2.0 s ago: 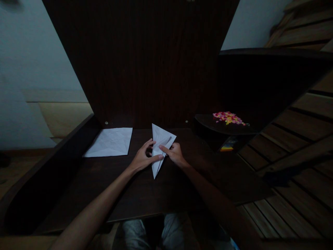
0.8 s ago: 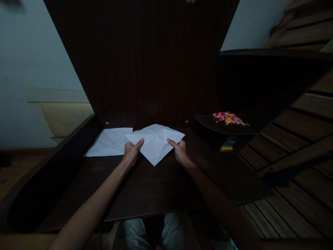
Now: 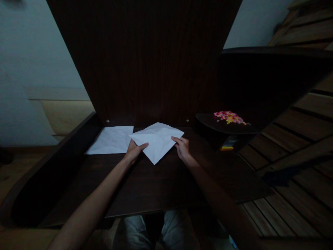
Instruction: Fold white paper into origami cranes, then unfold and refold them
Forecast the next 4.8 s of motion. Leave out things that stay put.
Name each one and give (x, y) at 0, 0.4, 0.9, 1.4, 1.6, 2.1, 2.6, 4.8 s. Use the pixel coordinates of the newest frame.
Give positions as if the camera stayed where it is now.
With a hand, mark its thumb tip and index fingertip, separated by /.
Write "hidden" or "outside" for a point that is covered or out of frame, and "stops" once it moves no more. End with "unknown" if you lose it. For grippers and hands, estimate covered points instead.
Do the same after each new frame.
white origami paper: (157, 141) (155, 141) (156, 150) (159, 139) (158, 139) (158, 138) (157, 138) (154, 142)
left hand: (150, 143)/(143, 136) (144, 138)/(138, 133) (146, 140)/(146, 135) (147, 139)/(146, 137) (150, 142)/(145, 136) (148, 142)/(145, 140) (145, 138)/(144, 136) unknown
right hand: (172, 138)/(172, 137) (180, 134)/(178, 134) (169, 140)/(167, 140) (172, 136)/(173, 134) (171, 137)/(172, 135) (169, 138)/(170, 139) (167, 140)/(169, 136) (162, 149)/(162, 149)

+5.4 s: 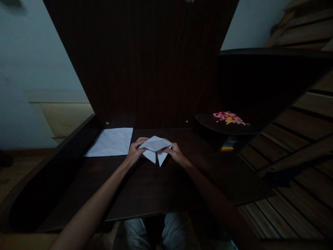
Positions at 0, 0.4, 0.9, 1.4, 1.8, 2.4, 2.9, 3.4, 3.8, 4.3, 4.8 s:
left hand: (148, 149)/(151, 145) (151, 143)/(153, 142) (147, 142)/(150, 143) (143, 139)/(147, 143) (153, 148)/(145, 134) (149, 146)/(139, 136) (150, 149)/(142, 136) (147, 149)/(138, 134) (148, 149)/(145, 142) (148, 156)/(154, 155) (154, 158)/(155, 153)
right hand: (161, 150)/(159, 145) (164, 141)/(161, 143) (170, 137)/(169, 140) (172, 138)/(172, 140) (174, 137)/(173, 139) (163, 145)/(173, 130) (163, 149)/(169, 132) (166, 147)/(170, 135) (165, 147)/(166, 139) (163, 153)/(159, 153) (157, 157)/(157, 152)

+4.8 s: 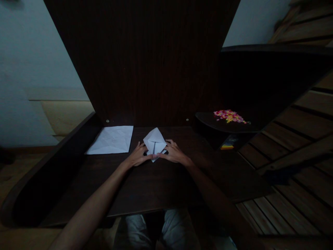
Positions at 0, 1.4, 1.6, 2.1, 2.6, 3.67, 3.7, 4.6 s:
left hand: (155, 156)/(156, 151) (148, 143)/(151, 137) (153, 146)/(151, 136) (156, 151)/(155, 141) (153, 147)/(151, 135) (153, 144)/(151, 136) (153, 144)/(151, 137) (150, 146)/(152, 144)
right hand: (158, 155)/(158, 150) (171, 137)/(165, 134) (165, 140)/(166, 133) (161, 145)/(162, 141) (163, 140)/(162, 144) (164, 142)/(164, 139) stops

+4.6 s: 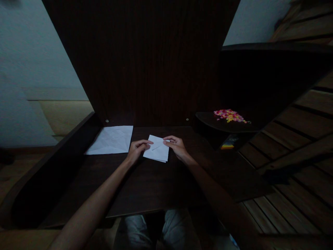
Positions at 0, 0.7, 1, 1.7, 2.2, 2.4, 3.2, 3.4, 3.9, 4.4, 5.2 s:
white origami paper: (157, 149) (161, 152) (155, 142) (157, 144) (156, 144) (156, 144) (156, 143) (156, 143) (157, 144) stops
left hand: (150, 146)/(152, 144) (159, 157)/(158, 148) (153, 144)/(151, 139) (155, 148)/(153, 141) (156, 148)/(153, 140) (155, 148)/(153, 140) (155, 147)/(153, 140) (155, 147)/(153, 140) (156, 149)/(154, 140) (157, 151)/(155, 138) (153, 143)/(150, 137)
right hand: (163, 143)/(164, 140) (166, 138)/(165, 134) (163, 143)/(165, 134) (162, 143)/(165, 132) (164, 142)/(164, 132) (164, 142)/(163, 131) (163, 143)/(163, 135) (164, 139)/(161, 139) (163, 144)/(159, 139) (165, 146)/(161, 145) (161, 143)/(160, 136)

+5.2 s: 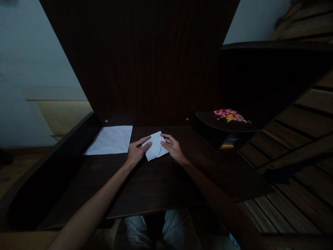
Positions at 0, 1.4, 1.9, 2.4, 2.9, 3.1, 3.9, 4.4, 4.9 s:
white origami paper: (155, 146) (158, 145) (158, 145) (157, 143) (158, 144) (158, 144) (158, 141) (158, 139) (152, 140)
left hand: (153, 143)/(150, 137) (154, 150)/(156, 144) (153, 150)/(155, 142) (154, 146)/(153, 143) (156, 151)/(155, 139) (156, 151)/(155, 138) (153, 145)/(155, 139) (161, 156)/(159, 138) (152, 143)/(149, 136)
right hand: (161, 143)/(160, 136) (163, 142)/(162, 135) (163, 144)/(162, 132) (164, 141)/(167, 132) (164, 141)/(166, 137) (164, 141)/(166, 136) (162, 141)/(164, 139) (165, 139)/(161, 137) (163, 142)/(160, 140)

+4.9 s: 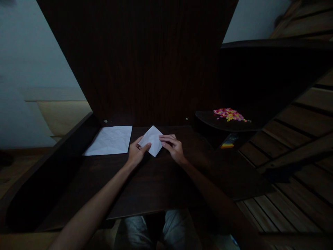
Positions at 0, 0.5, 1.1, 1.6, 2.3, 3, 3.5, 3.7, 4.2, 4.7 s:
white origami paper: (152, 140) (155, 142) (157, 143) (159, 144) (162, 143) (163, 145) (157, 138) stops
left hand: (152, 143)/(149, 136) (152, 143)/(151, 138) (152, 142)/(154, 143) (154, 144)/(155, 146) (156, 151)/(155, 136) (158, 155)/(158, 148) (153, 145)/(153, 145) (153, 143)/(152, 144) (153, 143)/(151, 140) (151, 142)/(142, 130)
right hand: (163, 142)/(160, 140) (162, 142)/(163, 138) (161, 142)/(163, 140) (159, 145)/(162, 141) (162, 143)/(163, 139) (162, 145)/(164, 139) (160, 146)/(168, 126) (162, 142)/(162, 132) (160, 145)/(161, 138) (158, 147)/(159, 141)

